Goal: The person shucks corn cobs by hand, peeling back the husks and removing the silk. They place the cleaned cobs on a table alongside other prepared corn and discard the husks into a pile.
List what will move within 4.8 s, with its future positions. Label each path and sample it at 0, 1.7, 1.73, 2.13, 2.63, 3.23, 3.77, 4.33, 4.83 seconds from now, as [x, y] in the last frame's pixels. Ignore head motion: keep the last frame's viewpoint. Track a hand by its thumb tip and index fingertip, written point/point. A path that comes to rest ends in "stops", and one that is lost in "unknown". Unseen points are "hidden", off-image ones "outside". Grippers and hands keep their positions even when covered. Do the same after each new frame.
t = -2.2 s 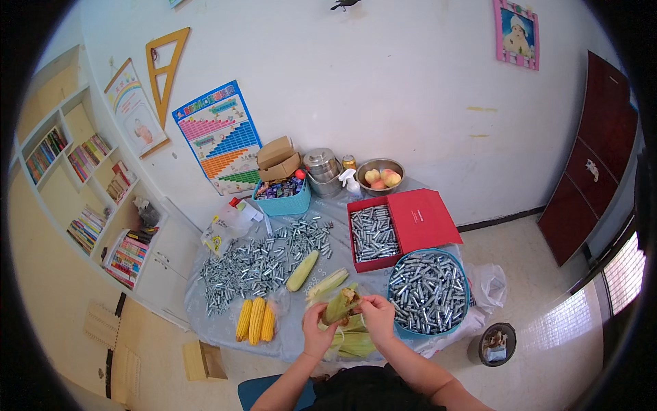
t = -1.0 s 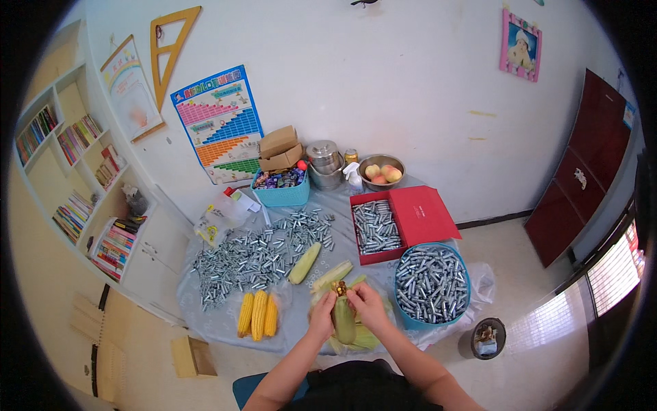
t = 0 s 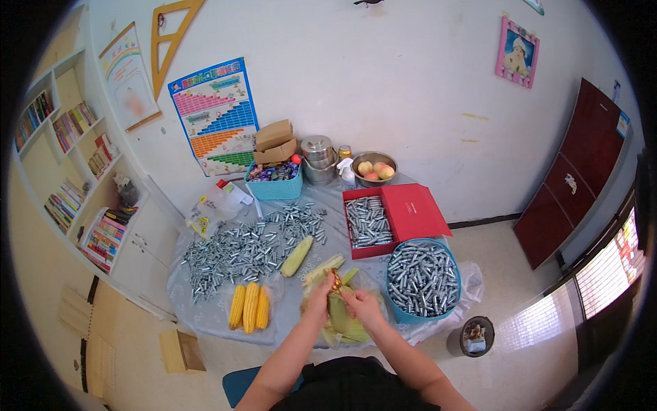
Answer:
corn cob with patchy yellow kernels: [337, 302] [341, 284] [341, 283] [336, 280] [332, 276] [307, 274] [330, 279] [333, 281] [337, 283]
green corn husk: hidden hidden hidden hidden [347, 279] [361, 295] [351, 307] [343, 312] [340, 319]
left hand: [331, 275]/[340, 279] [331, 267]/[334, 261] [331, 267]/[333, 261] [342, 283]/[333, 269] [333, 277]/[331, 269] [287, 264]/[295, 259] [324, 271]/[321, 263] [342, 279]/[335, 265] [344, 281]/[338, 264]
right hand: [343, 293]/[346, 302] [341, 275]/[341, 266] [342, 274]/[342, 267] [347, 271]/[347, 270] [350, 276]/[346, 273] [382, 294]/[380, 290] [341, 280]/[344, 266] [345, 279]/[342, 275] [353, 274]/[352, 274]

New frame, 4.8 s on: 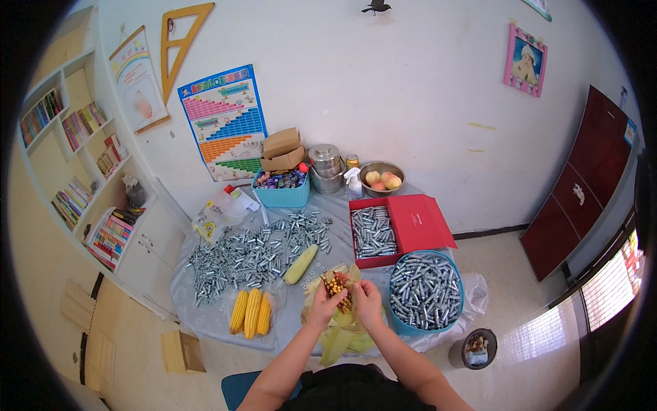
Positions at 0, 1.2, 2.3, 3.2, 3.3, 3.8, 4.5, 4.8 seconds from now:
corn cob with patchy yellow kernels: [338, 293] [336, 292] [325, 280] [326, 279] [321, 284] [319, 281] [321, 275] [327, 274]
green corn husk: [339, 329] [336, 321] [368, 293] [356, 319] [355, 320] [362, 315] [358, 304] [356, 303]
left hand: [345, 291]/[340, 275] [340, 291]/[334, 274] [325, 278]/[319, 264] [328, 276]/[325, 270] [335, 280]/[332, 278] [331, 276]/[330, 279] [333, 272]/[333, 275] [337, 275]/[336, 278]
right hand: [355, 284]/[353, 284] [349, 289]/[350, 289] [381, 299]/[395, 283] [343, 306]/[350, 296] [341, 307]/[348, 296] [338, 306]/[348, 303] [341, 306]/[351, 302] [343, 315]/[347, 309]

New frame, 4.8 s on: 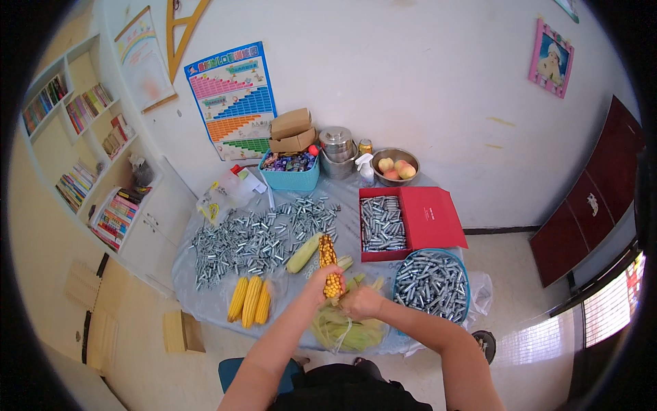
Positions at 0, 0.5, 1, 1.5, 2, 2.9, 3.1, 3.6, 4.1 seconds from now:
corn cob with patchy yellow kernels: [330, 268] [327, 302] [307, 297] [269, 299] [283, 291] [336, 306] [333, 306] [332, 306] [327, 307]
green corn husk: [357, 303] [363, 301] [366, 304] [336, 311] [336, 311] hidden hidden hidden hidden
clear plastic bag of husks: [348, 328] [348, 328] [352, 322] [345, 314] [339, 321] [341, 340] stops
left hand: [340, 270]/[339, 273] [338, 306]/[341, 308] [318, 299]/[320, 296] [278, 303]/[280, 300] [298, 303]/[294, 295] [343, 324]/[329, 304] stops
right hand: [343, 311]/[348, 306] [354, 303]/[353, 291] [356, 316]/[351, 301] [310, 323]/[302, 309] [340, 310]/[338, 300] [350, 301]/[351, 300] [346, 302]/[346, 302] [351, 302]/[353, 302] [333, 308]/[339, 303]

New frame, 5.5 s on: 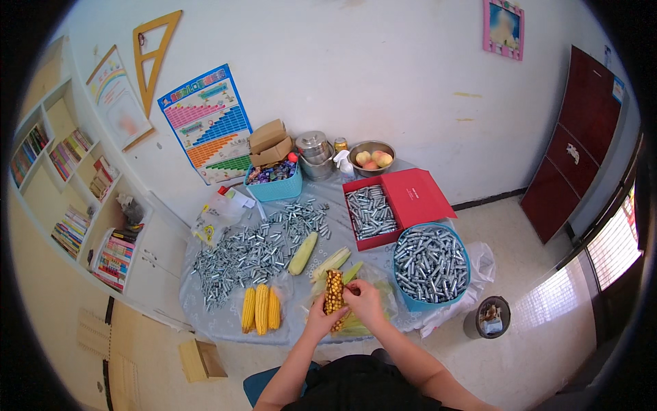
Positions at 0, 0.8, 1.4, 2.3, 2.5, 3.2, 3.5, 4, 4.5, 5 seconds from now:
right hand: [347, 289]/[349, 287] [345, 290]/[348, 288] [351, 292]/[355, 292] [342, 282]/[343, 283] [346, 281]/[345, 285] [345, 279]/[342, 281] [366, 274]/[361, 278] [341, 295]/[349, 293] [356, 280]/[357, 288] [339, 290]/[345, 285]

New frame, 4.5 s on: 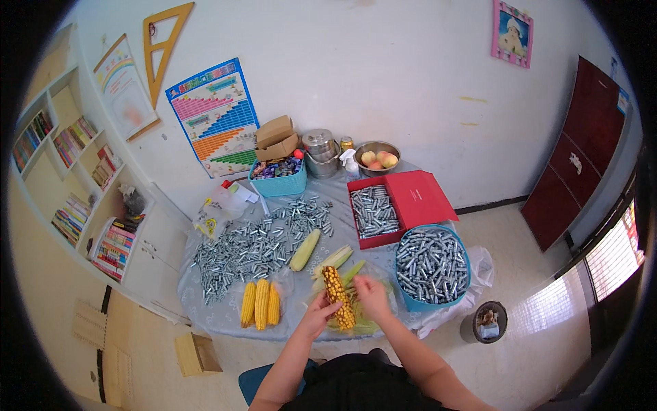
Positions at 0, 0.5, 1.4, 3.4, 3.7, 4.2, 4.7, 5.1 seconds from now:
left hand: [338, 303]/[338, 288] [348, 301]/[335, 286] [346, 301]/[326, 282] [328, 292]/[325, 279] [329, 292]/[330, 280] [325, 290]/[329, 281] [333, 295]/[331, 285] [337, 296]/[331, 285]
right hand: [357, 278]/[358, 286] [340, 287]/[346, 282] [348, 286]/[346, 284] [342, 298]/[351, 290] [336, 307]/[350, 299] [372, 269]/[368, 277] [343, 289]/[347, 290] [347, 288]/[350, 287]

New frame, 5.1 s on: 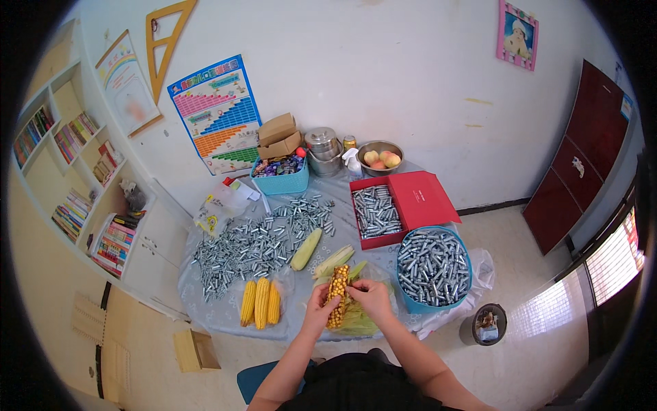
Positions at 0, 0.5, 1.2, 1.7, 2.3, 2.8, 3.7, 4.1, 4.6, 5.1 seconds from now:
corn cob with patchy yellow kernels: [338, 296] [332, 296] [341, 303] [332, 297] [332, 299] [340, 300] [332, 300] [332, 298] [324, 295] [328, 293]
left hand: [339, 297]/[333, 285] [326, 293]/[331, 284] [333, 298]/[337, 290] [321, 292]/[335, 286] [322, 293]/[333, 287] [332, 296]/[337, 289] [320, 293]/[335, 291] stops
right hand: [349, 288]/[352, 288] [390, 265]/[387, 268] [351, 278]/[359, 279] [366, 277]/[365, 278] [358, 273]/[357, 279] [351, 285]/[351, 286] [356, 277]/[358, 277] [348, 290]/[348, 291] [382, 269]/[379, 280] [333, 304]/[332, 303]

